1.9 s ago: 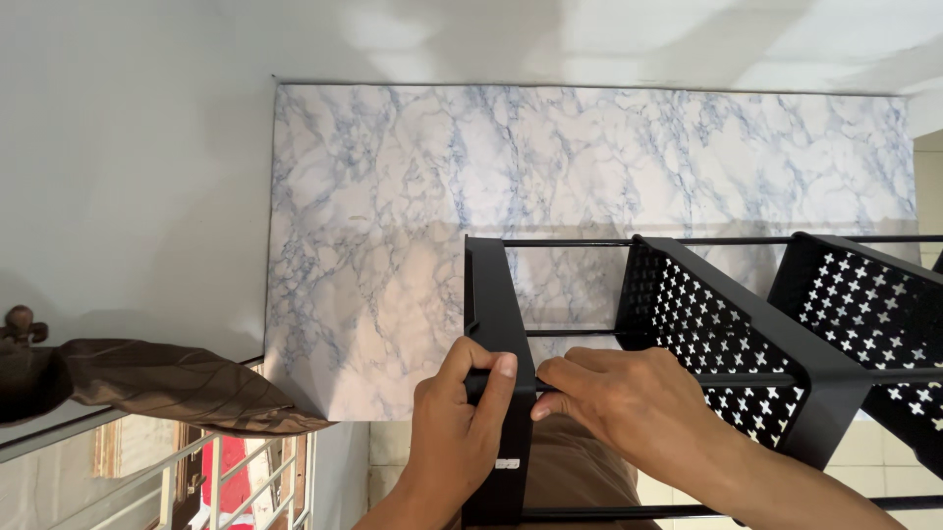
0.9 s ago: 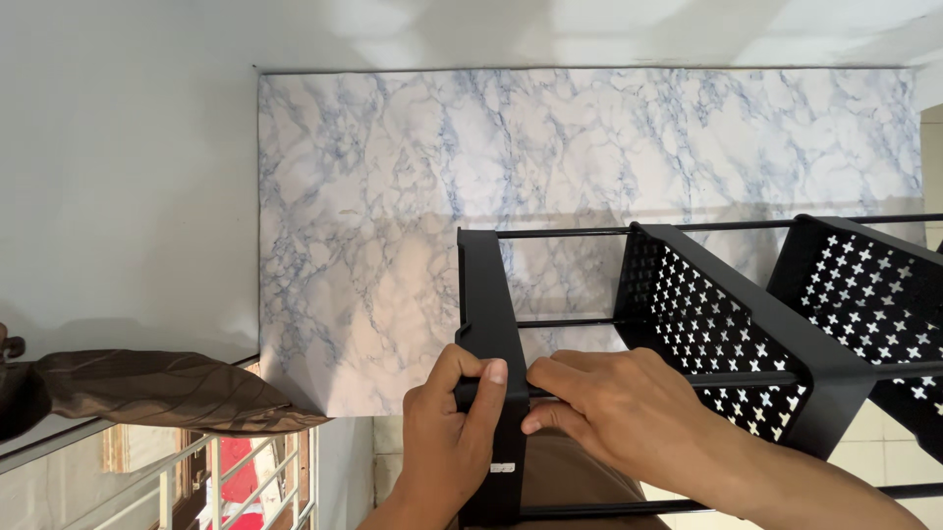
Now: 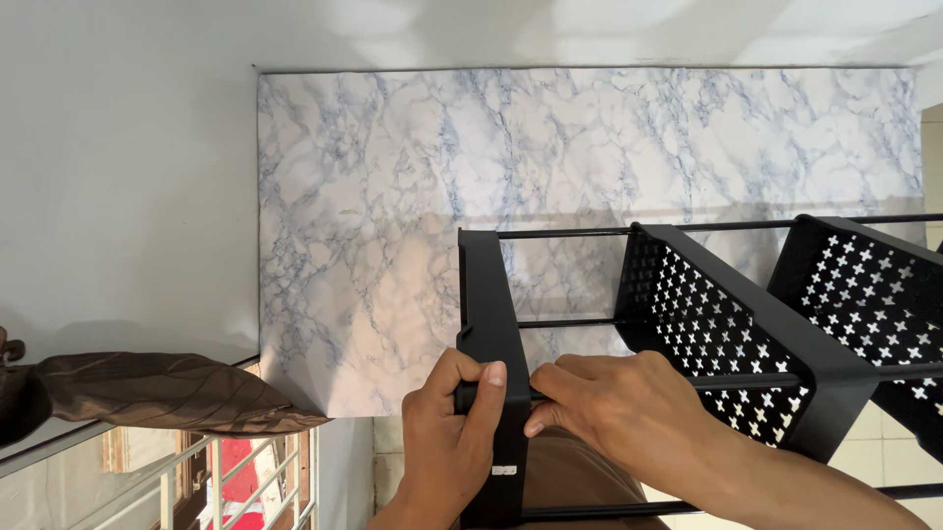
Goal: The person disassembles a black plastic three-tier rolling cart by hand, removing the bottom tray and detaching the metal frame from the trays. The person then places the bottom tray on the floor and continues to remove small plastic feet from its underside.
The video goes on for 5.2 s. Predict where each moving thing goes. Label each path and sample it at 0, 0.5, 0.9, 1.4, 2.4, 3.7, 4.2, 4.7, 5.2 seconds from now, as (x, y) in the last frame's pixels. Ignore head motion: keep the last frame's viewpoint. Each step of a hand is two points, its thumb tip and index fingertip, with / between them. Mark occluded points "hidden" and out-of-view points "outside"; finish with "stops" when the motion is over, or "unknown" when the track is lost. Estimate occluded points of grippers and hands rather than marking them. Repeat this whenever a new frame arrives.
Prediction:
black plastic perforated tray: (494, 358) (493, 358) (489, 357) (489, 361) (494, 362) (496, 362) (494, 358) (495, 359) (503, 325)
black tiered cart with metal poles: (743, 343) (745, 343) (736, 342) (732, 351) (741, 346) (747, 346) (747, 344) (739, 335) (772, 307)
left hand: (496, 368)/(485, 398) (496, 367)/(485, 397) (497, 369)/(486, 385) (514, 376)/(491, 378) (514, 383)/(495, 399) (511, 380)/(495, 398) (501, 374)/(485, 390) (494, 345)/(474, 323) (514, 372)/(466, 312)
right hand: (527, 429)/(552, 396) (527, 432)/(552, 395) (527, 436)/(544, 378) (525, 434)/(542, 388) (529, 436)/(553, 408) (529, 437)/(562, 403) (526, 434)/(565, 401) (522, 402)/(558, 358) (545, 275)/(562, 234)

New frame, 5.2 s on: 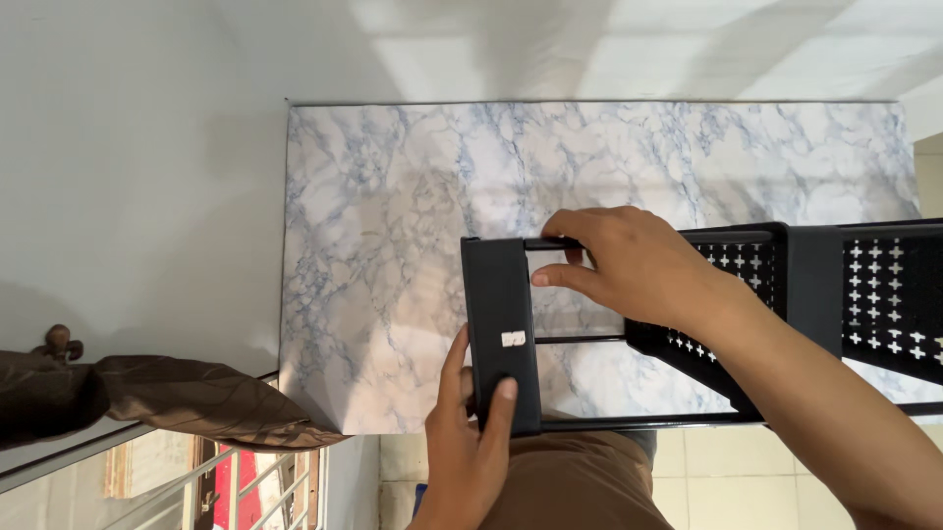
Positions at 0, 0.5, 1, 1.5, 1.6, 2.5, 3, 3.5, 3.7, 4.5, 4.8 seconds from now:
black plastic perforated tray: (500, 334) (493, 314) (485, 304) (487, 298) (487, 297) (476, 280) (481, 286) (473, 293) (468, 280) (479, 348) (500, 346)
black tiered cart with metal poles: (744, 312) (732, 308) (723, 299) (735, 301) (736, 301) (760, 288) (768, 291) (778, 297) (770, 282) (781, 315) (778, 340)
left hand: (510, 379)/(465, 322) (500, 350)/(456, 295) (502, 353)/(448, 299) (496, 344)/(448, 290) (498, 343)/(449, 289) (505, 369)/(486, 346) (502, 374)/(492, 356) (506, 380)/(490, 361) (505, 375)/(488, 360) (515, 424)/(501, 419) (507, 402)/(500, 403)
right hand: (538, 283)/(554, 249) (537, 438)/(544, 394) (526, 406)/(546, 398) (519, 408)/(554, 405) (521, 411)/(556, 403) (636, 387)/(642, 359) (720, 415)/(775, 416) (681, 378)/(711, 348) (684, 374)/(709, 355) (719, 395)/(756, 400) (716, 393)/(760, 403)

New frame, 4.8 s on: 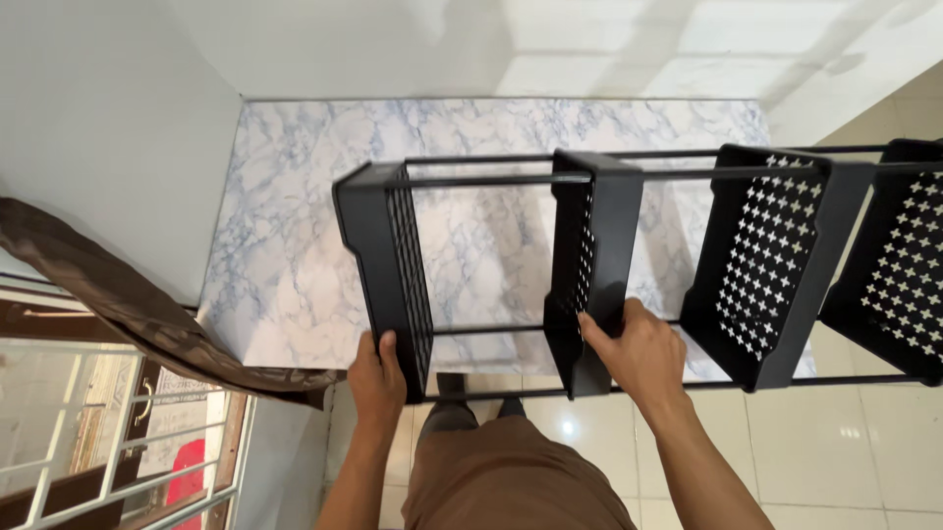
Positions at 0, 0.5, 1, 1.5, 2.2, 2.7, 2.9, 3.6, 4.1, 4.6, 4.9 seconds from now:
black plastic perforated tray: (387, 280) (395, 275) (401, 270) (414, 253) (424, 250) (432, 230) (421, 231) (381, 242) (327, 255) (297, 231) (315, 240)
black tiered cart with metal poles: (634, 265) (632, 265) (655, 255) (637, 243) (621, 234) (609, 218) (599, 220) (575, 225) (511, 221) (483, 203) (491, 209)
left hand: (388, 333)/(387, 340) (393, 310)/(391, 322) (398, 303)/(398, 316) (412, 272)/(410, 294) (437, 297)/(413, 269) (439, 350)/(432, 332) (431, 340)/(420, 330) (382, 293)/(388, 296) (317, 254)/(343, 269) (284, 235)/(291, 218) (319, 244)/(325, 261)
right hand: (582, 320)/(624, 332) (581, 298)/(622, 310) (586, 290)/(628, 300) (590, 292)/(634, 271) (550, 311)/(567, 287) (481, 345)/(499, 327) (476, 338)/(495, 326) (425, 300)/(457, 292) (375, 262)/(406, 252) (333, 280)/(348, 242) (339, 288)/(354, 261)

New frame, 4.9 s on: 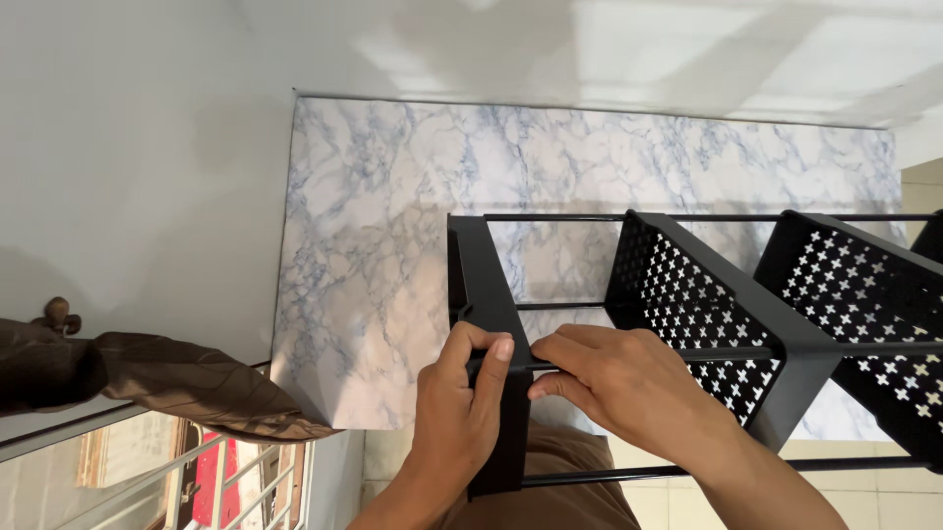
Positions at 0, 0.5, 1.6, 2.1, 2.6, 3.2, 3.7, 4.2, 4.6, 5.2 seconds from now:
black tiered cart with metal poles: (725, 324) (727, 318) (731, 312) (732, 311) stops
left hand: (504, 339)/(502, 350) (498, 334)/(494, 356) (494, 327)/(490, 359) (491, 325)/(489, 360) (488, 325)/(487, 360) (486, 319)/(489, 348) (489, 327)/(492, 357) (488, 325)/(491, 356) stops
right hand: (533, 392)/(542, 358) (533, 386)/(554, 358) (537, 385)/(566, 357) (536, 384)/(570, 354) (535, 385)/(573, 357) (540, 384)/(549, 332) (534, 384)/(557, 353) (535, 385)/(564, 355) (533, 383)/(572, 353) (532, 380)/(572, 349)

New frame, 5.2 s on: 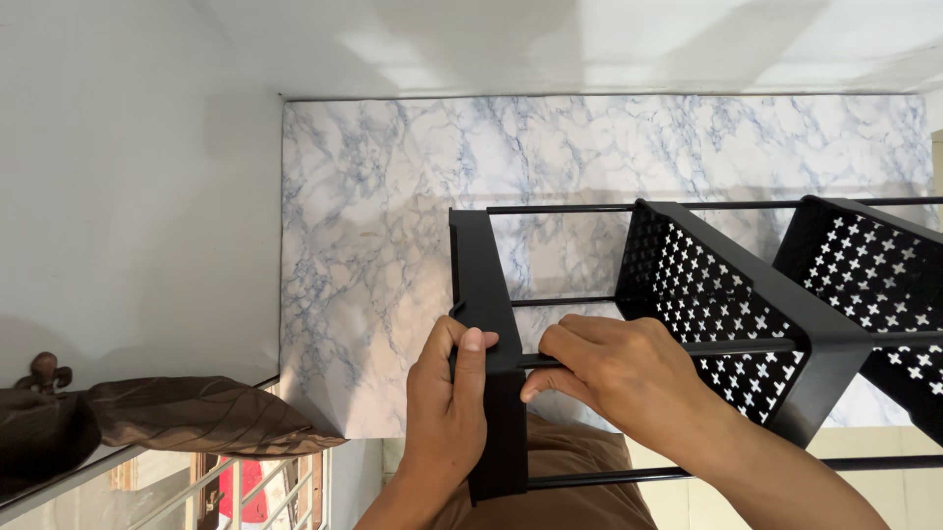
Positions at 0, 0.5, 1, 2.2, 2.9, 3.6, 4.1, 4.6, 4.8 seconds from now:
black plastic perforated tray: (492, 328) (490, 330) (487, 346) (494, 318) (494, 295) (492, 291) (493, 288) (494, 289) (466, 291)
black tiered cart with metal poles: (743, 318) (743, 319) (750, 321) (738, 287) (739, 270) (738, 278) (743, 275) (746, 277) (757, 278)
left hand: (472, 332)/(478, 367) (471, 328)/(479, 357) (495, 391)/(442, 338) (493, 339)/(480, 305) (501, 335)/(451, 280) (494, 329)/(454, 275) (496, 327)/(452, 272) (492, 324)/(453, 270) (442, 324)/(423, 278)
right hand: (525, 392)/(565, 358) (524, 388)/(562, 353) (528, 384)/(565, 345) (560, 435)/(565, 400) (539, 397)/(553, 382) (533, 392)/(555, 386) (534, 396)/(558, 379) (537, 392)/(563, 388) (541, 400)/(579, 398)

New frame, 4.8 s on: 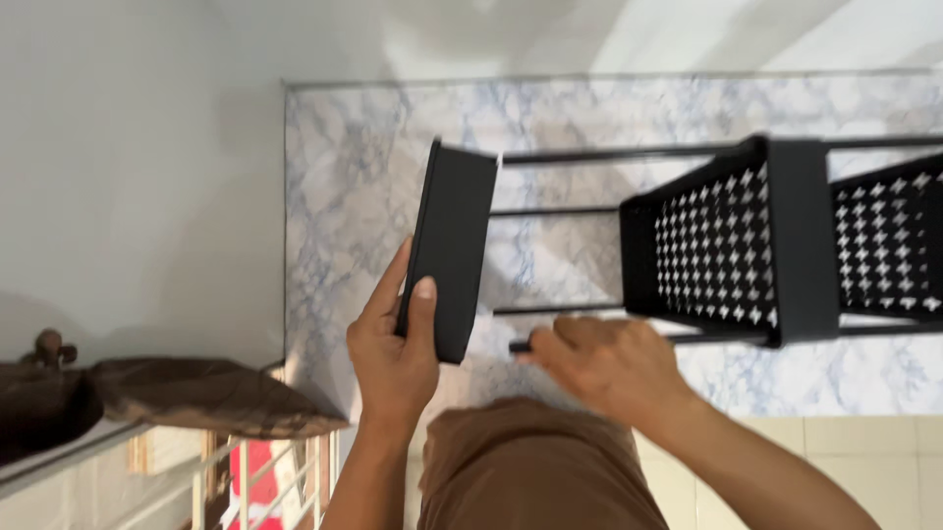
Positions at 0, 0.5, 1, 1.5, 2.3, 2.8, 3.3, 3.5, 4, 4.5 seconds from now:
black plastic perforated tray: (449, 252) (451, 254) (449, 274) (397, 324) (384, 374) (372, 390) (369, 408) (382, 405) (405, 395) (397, 360)
black tiered cart with metal poles: (740, 243) (740, 234) (733, 226) (734, 231) (744, 243) (705, 225) stops
left hand: (427, 282)/(409, 242) (438, 292)/(415, 249) (500, 378)/(423, 272) (456, 404)/(388, 326) (440, 466)/(387, 396) (425, 494)/(398, 434) (401, 517)/(394, 501) (410, 521)/(409, 505) (448, 506)/(449, 493) (420, 468)/(425, 458)
right hand: (526, 358)/(562, 354) (530, 349)/(564, 343) (518, 350)/(561, 338) (510, 349)/(552, 343) (533, 355)/(539, 330) (513, 416)/(512, 422) (492, 419)/(485, 386) (490, 427)/(491, 395) (510, 422)/(512, 406) (500, 416)/(497, 393)

